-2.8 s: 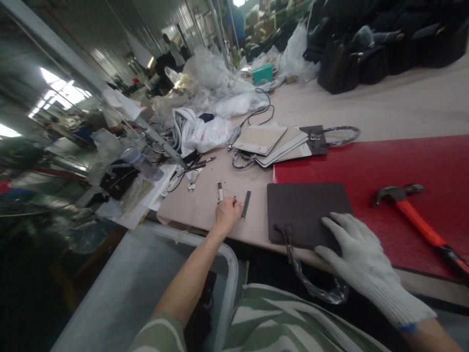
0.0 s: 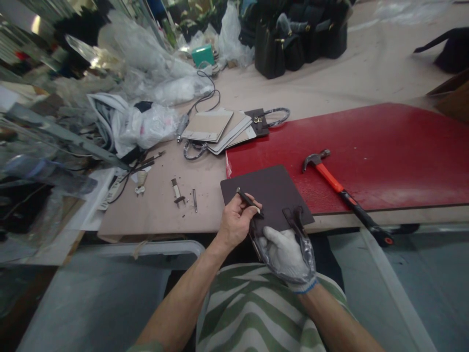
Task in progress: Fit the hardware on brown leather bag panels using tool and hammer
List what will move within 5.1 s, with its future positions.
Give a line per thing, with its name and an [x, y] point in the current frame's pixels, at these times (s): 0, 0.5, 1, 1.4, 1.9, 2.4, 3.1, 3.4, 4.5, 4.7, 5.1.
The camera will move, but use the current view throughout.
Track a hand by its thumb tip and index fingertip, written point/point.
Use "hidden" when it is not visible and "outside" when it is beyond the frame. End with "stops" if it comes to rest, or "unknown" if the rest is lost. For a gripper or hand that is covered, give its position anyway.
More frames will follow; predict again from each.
brown leather bag panel with wrapped handle: [267, 198] [264, 198] [262, 197] [261, 197] [260, 194] [259, 191] [258, 192] stops
dark metal punch tool: [249, 201] [243, 204] [240, 207] [239, 205] [244, 198] [250, 200] [254, 205] stops
claw hammer with orange and black handle: [344, 194] [344, 194] [344, 194] [344, 194] [344, 194] [344, 194] [344, 194] [344, 192] [324, 215] [318, 222] [346, 197]
left hand: [257, 207]/[253, 201] [253, 205]/[245, 202] [249, 210]/[244, 205] [246, 209]/[242, 203] [249, 203]/[249, 198] [253, 203]/[254, 200] [257, 209]/[259, 205] stops

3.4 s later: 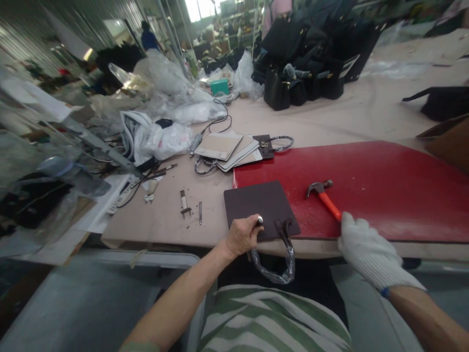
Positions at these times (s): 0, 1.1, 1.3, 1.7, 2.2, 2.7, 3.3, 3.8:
brown leather bag panel with wrapped handle: [261, 209] [255, 211] [256, 209] [259, 210] [262, 210] [265, 221] [265, 222] [261, 221]
dark metal punch tool: [259, 222] [260, 224] [261, 221] [258, 223] [253, 221] [252, 229] [250, 222] [248, 225]
claw hammer with orange and black handle: [343, 219] [324, 238] [319, 244] [345, 224] [338, 219] stops
left hand: [260, 228]/[262, 224] [259, 227]/[262, 223] [259, 227]/[262, 222] [260, 227]/[261, 223] [257, 224]/[259, 223] [256, 234]/[259, 234] [260, 228]/[256, 225] [256, 231]/[254, 228]

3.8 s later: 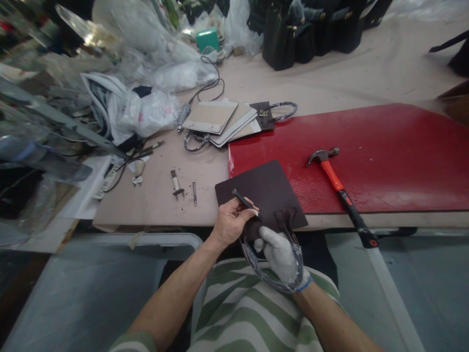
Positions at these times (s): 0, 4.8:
brown leather bag panel with wrapped handle: [261, 199] [253, 173]
dark metal punch tool: [246, 204] [257, 179]
claw hammer with orange and black handle: [342, 193] [336, 185]
left hand: [256, 210]/[253, 207] [261, 185]/[261, 182]
right hand: [260, 226]/[259, 241] [340, 187]/[340, 188]

